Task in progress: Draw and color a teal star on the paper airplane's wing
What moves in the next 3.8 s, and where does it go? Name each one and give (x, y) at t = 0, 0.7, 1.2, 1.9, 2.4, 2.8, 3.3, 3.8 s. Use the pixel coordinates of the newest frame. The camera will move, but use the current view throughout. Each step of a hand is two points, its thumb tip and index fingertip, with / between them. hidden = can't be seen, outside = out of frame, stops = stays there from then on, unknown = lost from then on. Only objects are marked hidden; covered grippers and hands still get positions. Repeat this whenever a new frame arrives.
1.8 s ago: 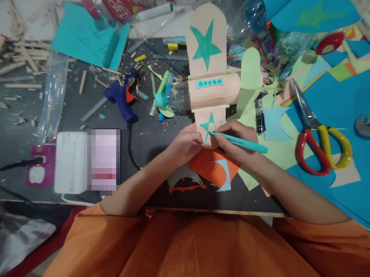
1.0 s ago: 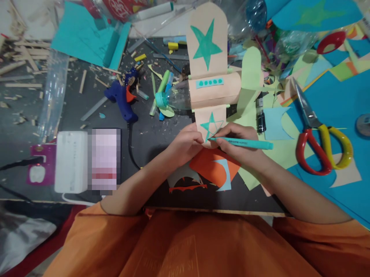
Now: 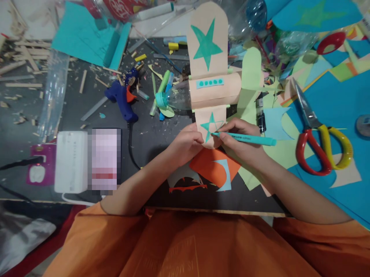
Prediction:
teal marker: (245, 138) (244, 140) (242, 140) (243, 140) (244, 138) (244, 139) (248, 132) (241, 132)
left hand: (206, 144)/(218, 130) (205, 144)/(218, 127) (206, 144)/(216, 130) (206, 144)/(215, 131) (206, 144)/(212, 131) (206, 144)/(211, 132) (206, 142)/(214, 130) (207, 142)/(214, 131)
right hand: (218, 136)/(222, 139) (218, 137)/(221, 141) (217, 137)/(221, 141) (218, 137)/(220, 140) (218, 137)/(223, 140) (219, 137)/(223, 140) (227, 122)/(228, 125) (218, 128)/(217, 125)

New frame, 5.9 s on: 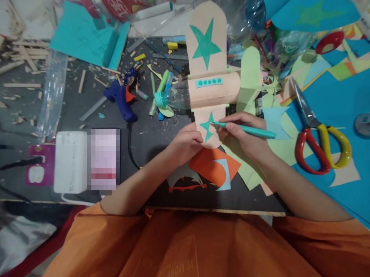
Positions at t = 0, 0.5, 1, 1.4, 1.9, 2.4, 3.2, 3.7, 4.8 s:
left hand: (205, 142)/(213, 129) (206, 142)/(212, 131) (205, 142)/(213, 129) (205, 142)/(211, 130) (206, 142)/(220, 123) (205, 142)/(213, 129) (206, 142)/(213, 131) (206, 142)/(216, 130) (206, 143)/(212, 130)
right hand: (220, 125)/(220, 127) (217, 126)/(217, 126) (215, 131)/(216, 134) (216, 129)/(216, 131) (218, 124)/(218, 127) (216, 130)/(218, 136) (222, 123)/(221, 128) (220, 127)/(219, 130) (219, 131)/(219, 136)

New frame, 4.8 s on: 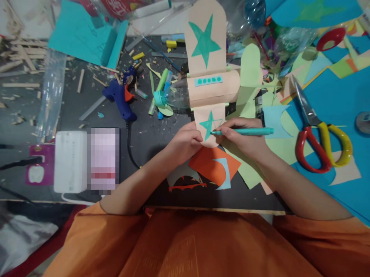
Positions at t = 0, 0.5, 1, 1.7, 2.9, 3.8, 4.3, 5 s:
teal marker: (243, 132) (244, 128) (246, 127) (246, 130) (246, 129) (250, 128) (250, 127) (258, 126)
right hand: (218, 129)/(219, 135) (221, 123)/(219, 128) (221, 120)/(222, 125) (222, 126)/(224, 134) (223, 125)/(224, 131) (226, 125)/(225, 131) (227, 124)/(225, 130) (235, 118)/(231, 123)

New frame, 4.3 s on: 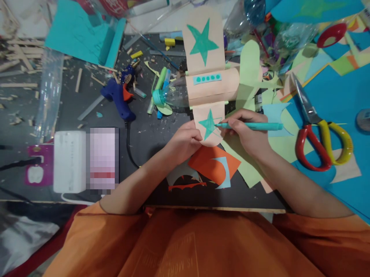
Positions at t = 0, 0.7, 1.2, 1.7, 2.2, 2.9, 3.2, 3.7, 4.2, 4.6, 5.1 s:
teal marker: (250, 125) (257, 124) (253, 130) (254, 131) (249, 136) (253, 129) (251, 133) (251, 129) stops
left hand: (205, 140)/(210, 128) (204, 140)/(211, 128) (208, 136)/(212, 127) (214, 129)/(218, 125) (211, 133)/(215, 127) stops
right hand: (227, 123)/(224, 129) (234, 117)/(230, 122) (225, 123)/(229, 121) (225, 124)/(229, 124) (220, 129)/(226, 130) (226, 121)/(229, 123) (220, 127)/(225, 128) (226, 120)/(229, 123) (224, 122)/(227, 124) (222, 122)/(225, 125) (226, 121)/(227, 123)

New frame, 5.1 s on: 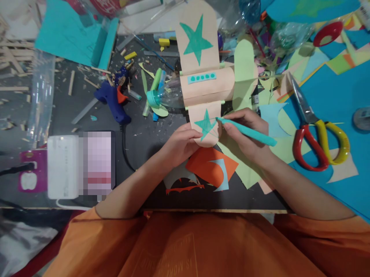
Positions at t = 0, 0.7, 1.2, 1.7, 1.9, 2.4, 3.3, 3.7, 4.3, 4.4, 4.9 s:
teal marker: (247, 131) (239, 133) (241, 133) stops

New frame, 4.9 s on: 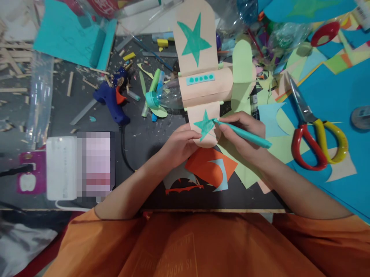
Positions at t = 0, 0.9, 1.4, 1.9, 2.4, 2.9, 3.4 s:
teal marker: (242, 133) (245, 133) (243, 136) (240, 136) (256, 129) (252, 122) (245, 125)
bottle airplane with peach paper wings: (200, 87) (200, 87) (200, 87) (201, 88) (199, 85) (199, 88) (198, 99)
left hand: (207, 136)/(212, 128) (207, 136)/(210, 129) (207, 136)/(211, 129) (208, 136)/(211, 129) (203, 121)/(208, 121) (196, 132)/(186, 127) (195, 145)/(209, 141)
right hand: (218, 125)/(217, 127) (221, 123)/(220, 126) (219, 127)/(218, 132) (215, 130)/(214, 131) (235, 120)/(226, 128) (238, 112)/(214, 107) (217, 121)/(219, 127)

